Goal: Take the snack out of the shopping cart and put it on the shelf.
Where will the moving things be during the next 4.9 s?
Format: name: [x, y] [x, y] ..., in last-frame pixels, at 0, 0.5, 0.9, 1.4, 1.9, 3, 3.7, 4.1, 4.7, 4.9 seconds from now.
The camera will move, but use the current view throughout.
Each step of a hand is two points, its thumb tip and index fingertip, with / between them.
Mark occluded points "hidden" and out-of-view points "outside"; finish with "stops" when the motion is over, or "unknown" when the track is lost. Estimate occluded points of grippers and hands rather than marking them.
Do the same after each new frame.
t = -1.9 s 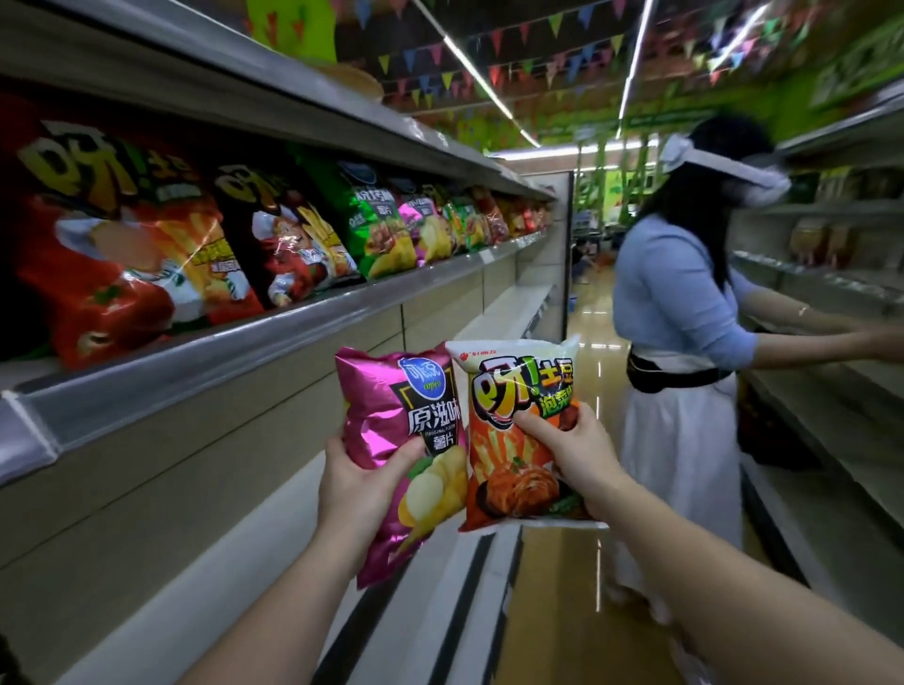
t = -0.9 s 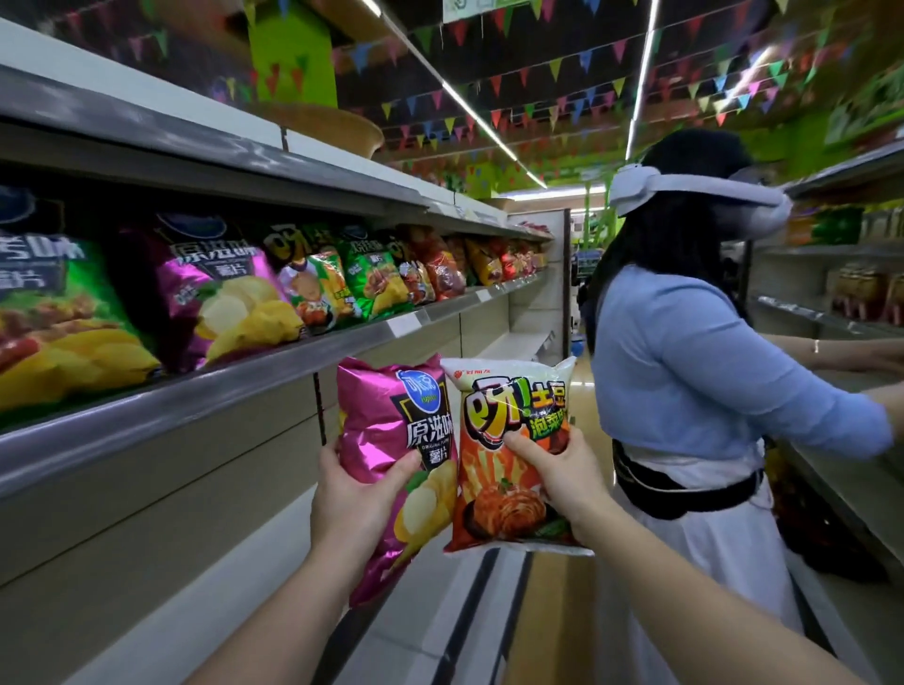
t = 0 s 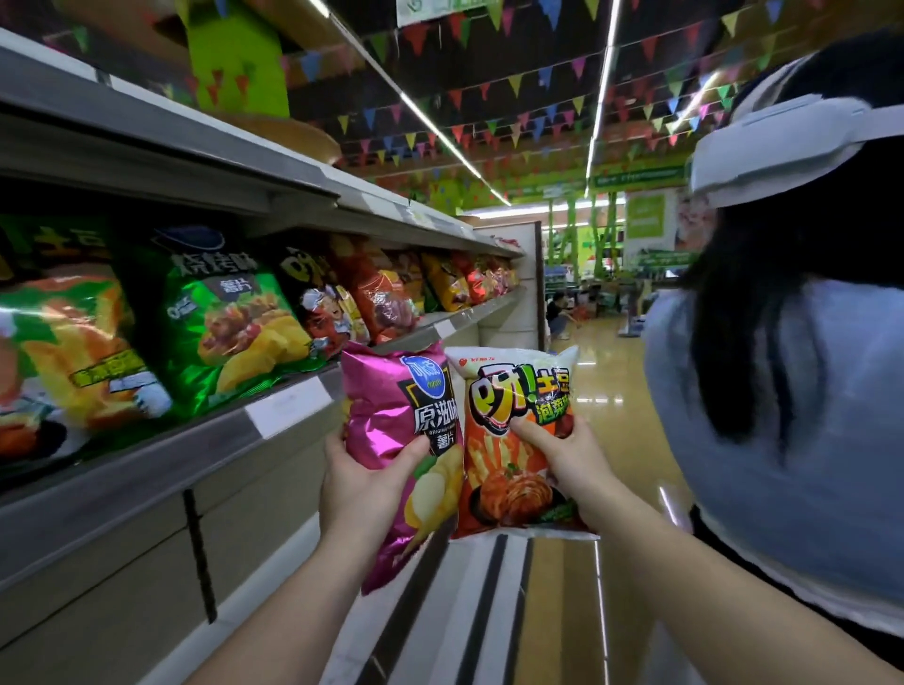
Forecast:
pink potato chip bag: [405, 452] [456, 350] [450, 306] [424, 289] [397, 294] [386, 295] [391, 290] [391, 290] hidden hidden
red and white kimchi potato stick bag: [521, 443] [544, 344] [530, 305] [493, 285] [465, 282] [437, 287] [466, 278] hidden hidden hidden
left hand: [435, 437]/[373, 419] [495, 321]/[447, 321] [486, 268]/[443, 293] [452, 262]/[436, 273] [431, 268]/[424, 277] [443, 284]/[417, 278] [448, 281]/[435, 254] [426, 281]/[413, 253] [291, 389]/[242, 298] [166, 550]/[1, 424]
right hand: [501, 417]/[532, 414] [542, 322]/[552, 323] [523, 281]/[527, 289] [484, 262]/[488, 274] [458, 262]/[462, 272] [443, 274]/[444, 280] [458, 275]/[452, 260] [445, 284]/[443, 268] [333, 350]/[299, 305] [212, 474]/[139, 412]

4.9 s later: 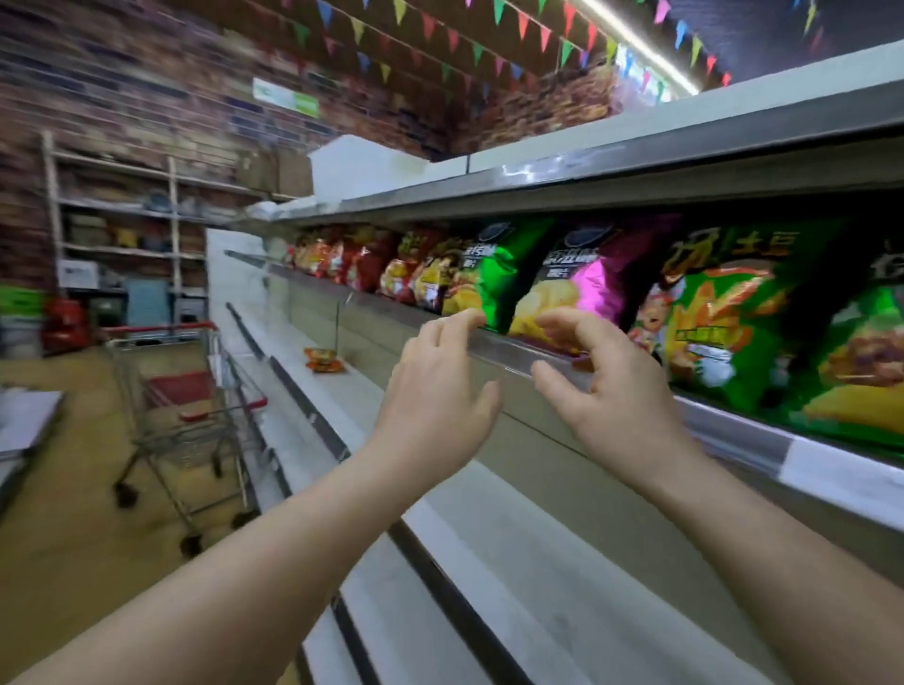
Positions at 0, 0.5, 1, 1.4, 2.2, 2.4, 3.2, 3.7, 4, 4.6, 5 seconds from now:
orange potato stick bag: [323, 360] [323, 360] [323, 360] [323, 360] [323, 360] [323, 360] [318, 366] [300, 352] [292, 350] [292, 351] [270, 356]
left hand: [498, 368]/[487, 294] [355, 365]/[341, 325] [276, 369]/[260, 341] [238, 346]/[233, 326] [289, 341]/[286, 336] [306, 345]/[304, 345] [317, 346]/[312, 355] [299, 332]/[297, 334] [290, 329]/[294, 327] [282, 325]/[298, 325] [254, 325]/[291, 322]
right hand: [530, 361]/[521, 313] [395, 364]/[391, 342] [324, 362]/[323, 348] [289, 344]/[291, 335] [302, 344]/[308, 343] [312, 346]/[319, 348] [320, 350]/[322, 359] [306, 336]/[311, 344] [296, 333]/[305, 342] [287, 330]/[298, 336] [255, 328]/[272, 337]

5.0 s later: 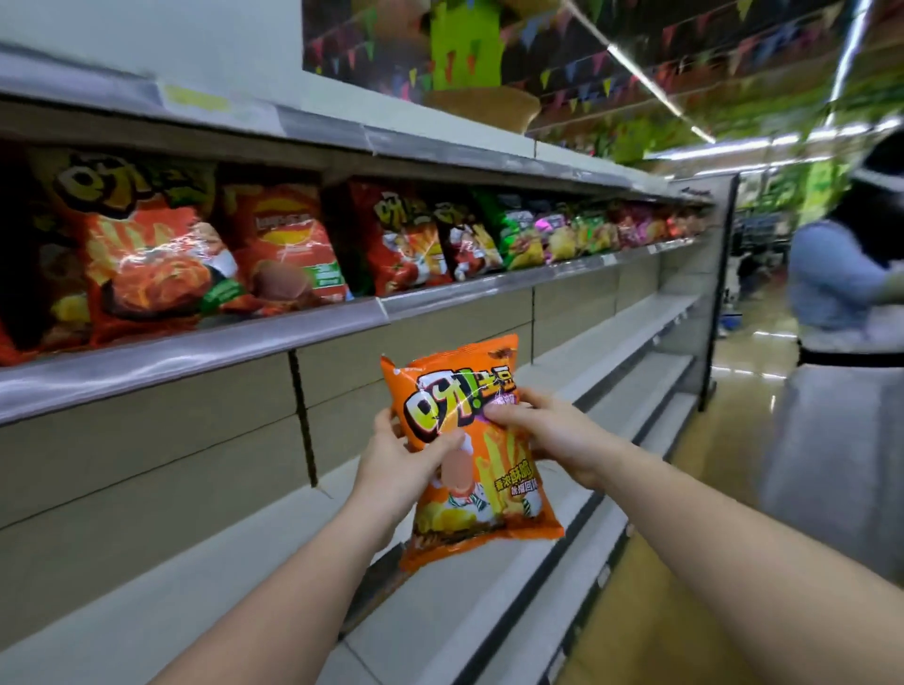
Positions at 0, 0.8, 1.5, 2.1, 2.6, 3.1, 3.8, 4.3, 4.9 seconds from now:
orange potato stick bag: [468, 449] [632, 324] [649, 289] [694, 264] [686, 248] [655, 227] [625, 230] [630, 230] [616, 232]
left hand: [461, 419]/[410, 392] [637, 298]/[591, 286] [653, 270]/[621, 267] [689, 253]/[671, 249] [689, 236]/[668, 234] [663, 212]/[637, 209] [638, 223]/[624, 221] [652, 231]/[646, 214] [641, 237]/[636, 217]
right hand: [479, 411]/[485, 398] [659, 300]/[656, 299] [668, 270]/[670, 272] [706, 245]/[706, 248] [698, 231]/[697, 235] [663, 212]/[656, 224] [644, 213]/[637, 219] [639, 225]/[642, 213] [645, 227]/[638, 219]

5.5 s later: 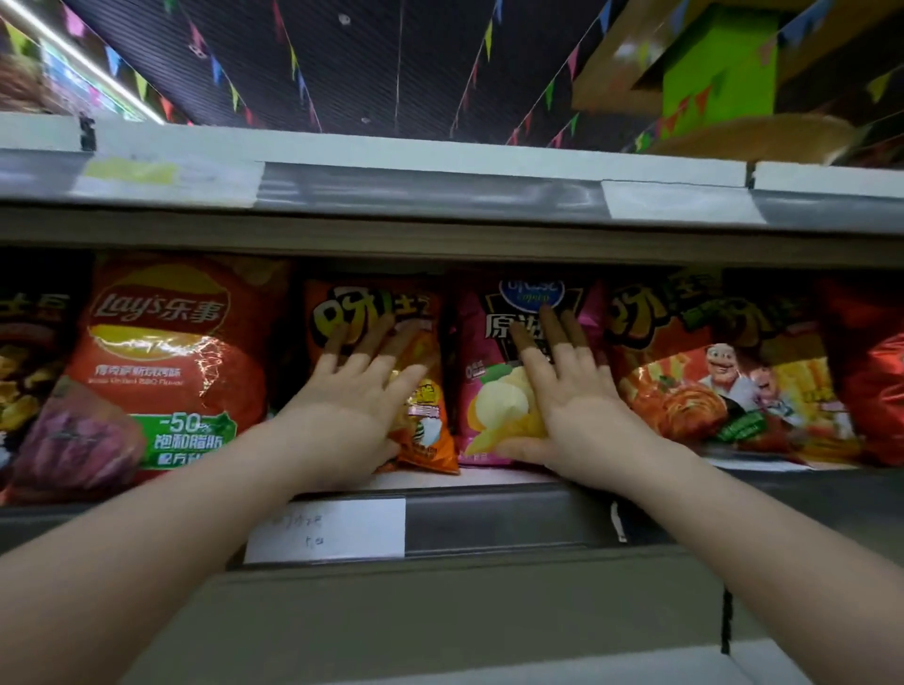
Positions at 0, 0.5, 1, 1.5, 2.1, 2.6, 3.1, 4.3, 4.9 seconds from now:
left hand: [413, 433]/[433, 346] [644, 386]/[609, 310] [616, 395]/[583, 333] [670, 367]/[645, 299] [863, 349]/[806, 295] [789, 377]/[705, 392] [796, 376]/[704, 375] [644, 387]/[576, 331] [612, 407]/[533, 326]
right hand: [483, 443]/[507, 319] [620, 345]/[639, 281] [651, 378]/[668, 336] [696, 384]/[712, 313] [881, 340]/[892, 284] [808, 369]/[808, 339] [811, 379]/[813, 357] [664, 390]/[666, 347] [646, 399]/[636, 314]

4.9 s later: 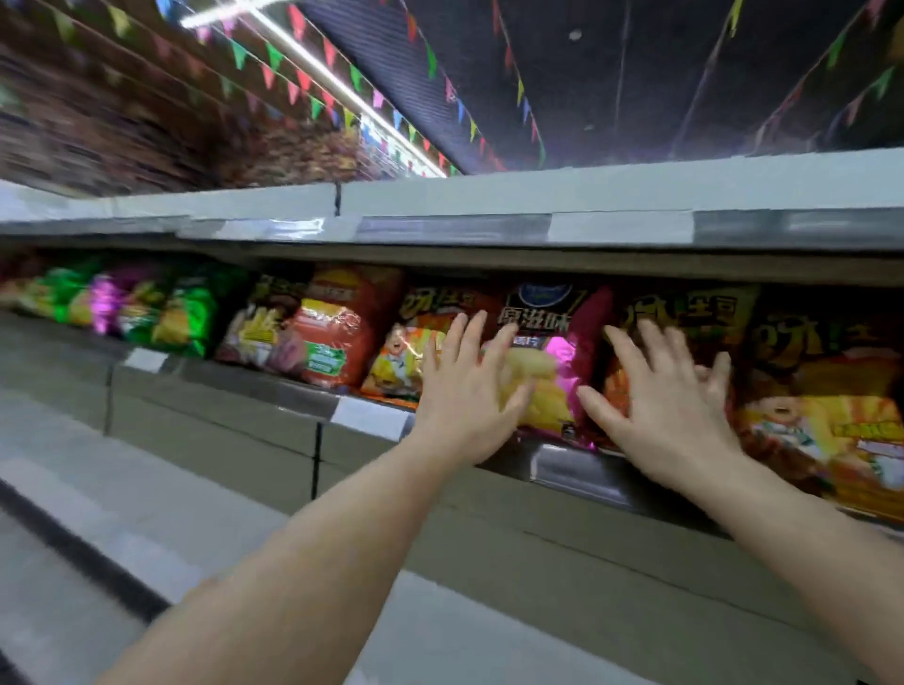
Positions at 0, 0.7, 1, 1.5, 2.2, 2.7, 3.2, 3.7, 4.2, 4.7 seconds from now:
left hand: [532, 378]/[512, 318] [301, 305]/[297, 268] [343, 321]/[352, 295] [349, 321]/[348, 289] [198, 327]/[188, 295] [229, 320]/[216, 287] [192, 307]/[196, 281] [75, 328]/[67, 301] [58, 314]/[52, 293] [81, 281]/[74, 260]
right hand: [575, 380]/[605, 316] [327, 322]/[350, 279] [362, 338]/[404, 317] [346, 342]/[394, 309] [187, 331]/[217, 292] [213, 320]/[240, 291] [161, 310]/[180, 278] [102, 321]/[116, 293] [77, 302]/[88, 275] [61, 286]/[91, 260]

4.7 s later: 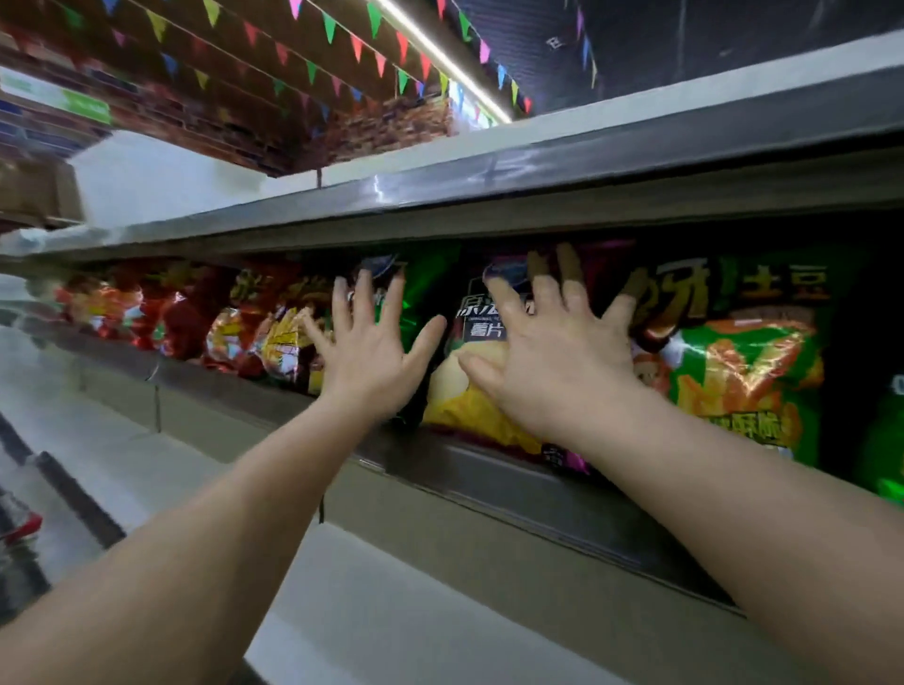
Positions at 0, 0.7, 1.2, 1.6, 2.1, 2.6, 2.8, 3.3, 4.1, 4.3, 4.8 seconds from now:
red tomato potato stick bag: [240, 322] [240, 322] [240, 322] [240, 322] [240, 322] [240, 322] [240, 322] [240, 322] [257, 322] [276, 327] [277, 324]
black potato stick bag: [294, 336] [294, 336] [294, 336] [294, 336] [294, 336] [294, 336] [294, 336] [294, 336] [305, 331] [334, 335] [330, 332]
left hand: [435, 316]/[397, 270] [460, 331]/[423, 292] [326, 307]/[319, 287] [215, 314]/[216, 295] [233, 290]/[237, 276] [224, 298]/[265, 278] [233, 313]/[272, 290] [272, 327]/[293, 309] [245, 271]/[256, 268] [250, 265]/[278, 285] [257, 285]/[279, 314]
right hand: [459, 340]/[491, 265] [474, 359]/[519, 296] [311, 305]/[326, 272] [208, 318]/[232, 293] [230, 300]/[252, 273] [236, 312]/[262, 274] [247, 318]/[281, 280] [275, 331]/[322, 309] [292, 279]/[340, 268] [319, 273]/[373, 294] [323, 300]/[348, 327]

